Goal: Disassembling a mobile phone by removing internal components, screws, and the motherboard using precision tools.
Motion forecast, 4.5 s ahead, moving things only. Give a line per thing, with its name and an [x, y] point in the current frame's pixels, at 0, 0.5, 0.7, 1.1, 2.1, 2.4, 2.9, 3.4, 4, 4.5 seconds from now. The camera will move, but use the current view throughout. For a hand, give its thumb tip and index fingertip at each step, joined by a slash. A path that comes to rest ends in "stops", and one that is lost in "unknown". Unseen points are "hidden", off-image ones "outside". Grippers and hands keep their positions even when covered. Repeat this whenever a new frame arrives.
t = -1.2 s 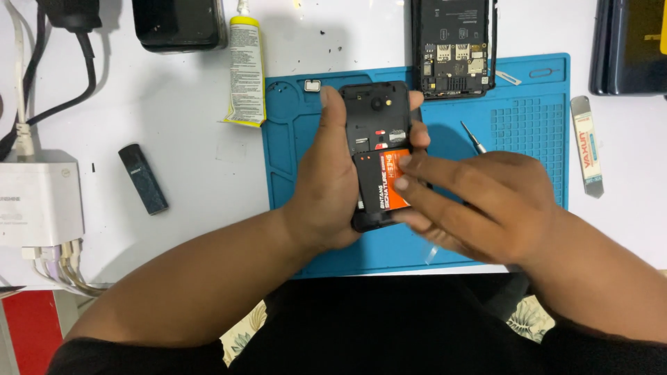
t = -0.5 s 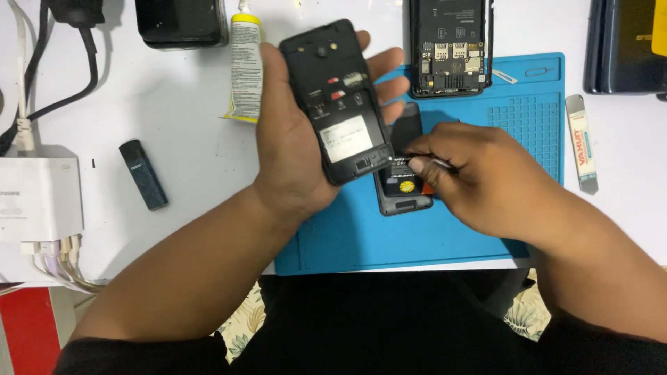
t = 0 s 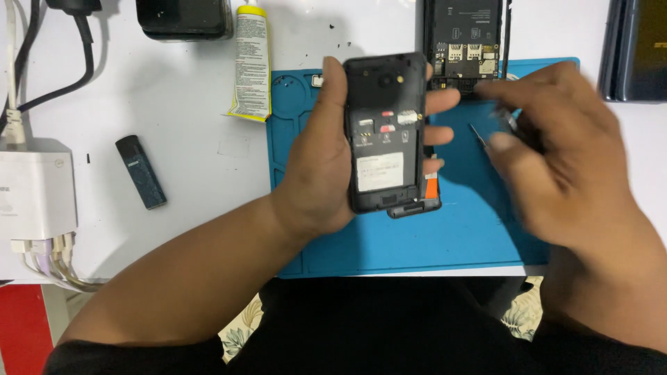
black smartphone with open back: [385, 132] [411, 159] [411, 159] [408, 159] [406, 162] [405, 157] [407, 157] [407, 158] [406, 159] [407, 166]
metal tweezers: [515, 123] [476, 148] [477, 148] [477, 150] [477, 159] [476, 149] [476, 152] [477, 152] [475, 153] [477, 162]
red and white SIM card: [388, 127] [413, 154] [413, 154] [411, 153] [409, 158] [408, 154] [410, 155] [409, 155] [409, 156] [410, 164]
left hand: [330, 67]/[430, 68] [372, 90]/[455, 115] [371, 91]/[453, 116] [371, 90]/[457, 121] [376, 91]/[463, 131] [371, 86]/[463, 125] [376, 89]/[463, 127] [376, 87]/[462, 125] [376, 89]/[460, 126] [381, 93]/[463, 134]
right hand: [492, 137]/[483, 94] [470, 156]/[465, 146] [461, 158]/[461, 145] [453, 151]/[458, 147] [457, 164]/[458, 160] [466, 147]/[464, 154] [452, 153]/[455, 155] [450, 153]/[454, 153] [447, 164]/[454, 156] [457, 166]/[458, 163]

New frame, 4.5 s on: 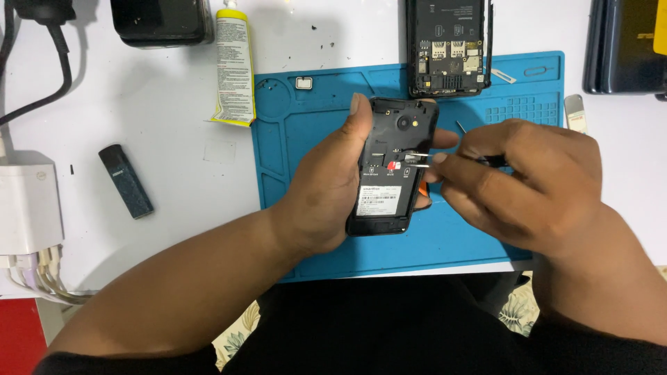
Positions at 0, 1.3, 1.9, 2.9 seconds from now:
black smartphone with open back: [391, 167] [393, 152] [385, 154] [394, 161]
metal tweezers: [461, 160] [470, 179] [420, 221] [429, 219]
red and white SIM card: [394, 165] [402, 158] [390, 151] hidden
left hand: [360, 95]/[446, 133] [350, 139]/[395, 72] [330, 100]/[397, 70] [349, 110]/[408, 95]
right hand: [441, 165]/[442, 163] [407, 164]/[412, 163] [397, 183]/[394, 154] [399, 180]/[397, 162]

